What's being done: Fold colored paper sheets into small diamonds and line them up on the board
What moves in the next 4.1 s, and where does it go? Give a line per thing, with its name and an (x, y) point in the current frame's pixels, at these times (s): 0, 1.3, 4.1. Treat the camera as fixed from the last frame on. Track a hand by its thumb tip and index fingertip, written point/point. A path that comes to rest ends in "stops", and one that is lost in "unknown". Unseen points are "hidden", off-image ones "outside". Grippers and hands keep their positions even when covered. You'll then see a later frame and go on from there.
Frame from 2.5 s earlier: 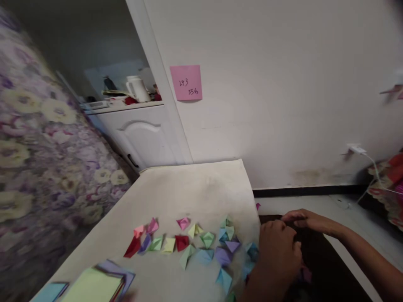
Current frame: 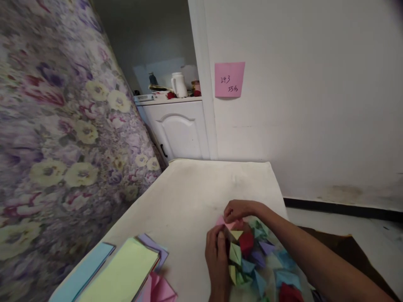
pile of colorful folded paper diamonds: (252, 253) (282, 272) outside
left hand: (221, 233)/(225, 227) (245, 215)/(244, 211) (296, 217)/(295, 203)
right hand: (230, 222)/(230, 225) (285, 222)/(279, 222) (352, 230)/(346, 227)

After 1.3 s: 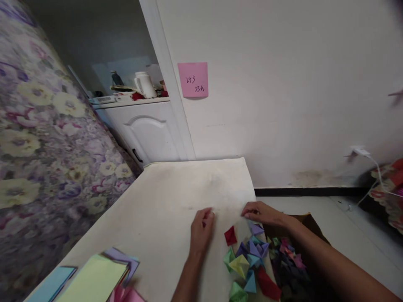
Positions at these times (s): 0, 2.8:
pile of colorful folded paper diamonds: (249, 262) (345, 253)
left hand: (212, 215)/(213, 210) (262, 208)/(262, 195)
right hand: (248, 215)/(244, 216) (309, 212)/(305, 211)

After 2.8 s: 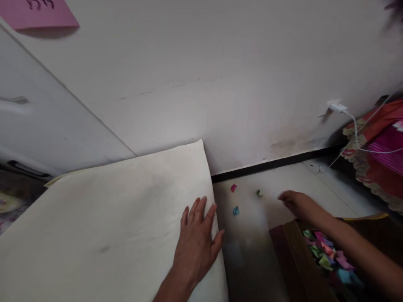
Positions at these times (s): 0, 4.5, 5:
green folded paper diamond: (259, 194) (245, 187) (241, 192)
right hand: (284, 202)/(279, 201) (242, 189)/(244, 185) (231, 190)/(232, 187)

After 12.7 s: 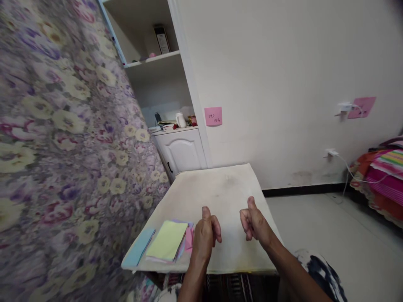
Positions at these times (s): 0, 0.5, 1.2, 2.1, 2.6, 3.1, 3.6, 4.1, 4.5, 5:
pink paper sheet: (189, 239) (189, 239) (194, 241) (222, 223) (222, 226) (219, 225) (216, 223) (220, 212) (218, 212) (219, 216)
left hand: (208, 210)/(222, 235) (198, 267)/(199, 258) (190, 246)/(192, 243) (220, 234)/(220, 235) (218, 236)/(215, 232) (221, 233)/(221, 232) unknown
right hand: (249, 199)/(247, 230) (238, 244)/(243, 256) (238, 254)/(243, 261) (231, 231)/(226, 218) (234, 229)/(228, 218) (233, 230)/(228, 222) (229, 232)/(228, 223) (231, 225)/(232, 223) (232, 225)/(234, 225) (234, 226)/(233, 217)

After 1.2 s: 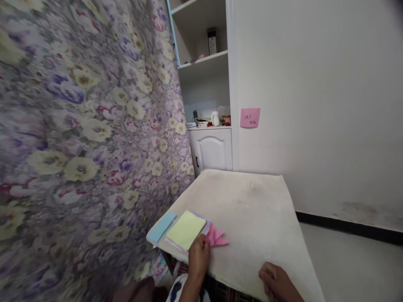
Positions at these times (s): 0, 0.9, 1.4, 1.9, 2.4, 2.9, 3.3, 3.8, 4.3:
pink paper sheet: (215, 237) (251, 230) (252, 233) (248, 231) (244, 227) (250, 216) (248, 215) (247, 221) (251, 218)
left hand: (208, 240)/(210, 237) (241, 240)/(241, 241) (239, 242)/(236, 235) (243, 240)/(243, 238) unknown
right hand: (258, 270)/(263, 281) (255, 242)/(250, 225) (259, 241)/(253, 226) (257, 241)/(252, 230) (253, 242)/(251, 232) (256, 235)/(257, 234) (257, 235)/(258, 236) (258, 237)/(258, 227) (258, 237)/(258, 237)

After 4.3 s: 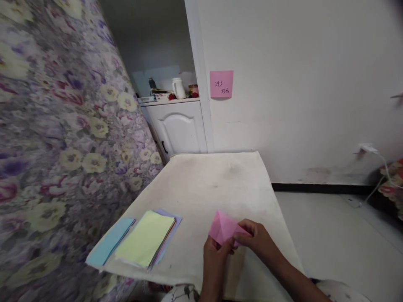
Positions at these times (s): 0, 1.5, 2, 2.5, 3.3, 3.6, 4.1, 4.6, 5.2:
pink paper sheet: (225, 229) (235, 247) (233, 246) (233, 248) (233, 247) (234, 247) (233, 247) (231, 251) (230, 252)
left hand: (234, 236)/(231, 235) (229, 235)/(230, 245) (242, 250)/(244, 256) (247, 250)/(253, 247) (245, 250)/(246, 237) (245, 251)/(250, 246) (243, 250)/(247, 237) (244, 252)/(251, 243) (245, 251)/(249, 238)
right hand: (236, 236)/(236, 235) (239, 241)/(243, 248) (241, 245)/(242, 249) (247, 246)/(239, 235) (248, 241)/(247, 242) (249, 241)/(246, 243) (249, 243)/(246, 243) (247, 251)/(237, 250) (246, 252)/(240, 254)

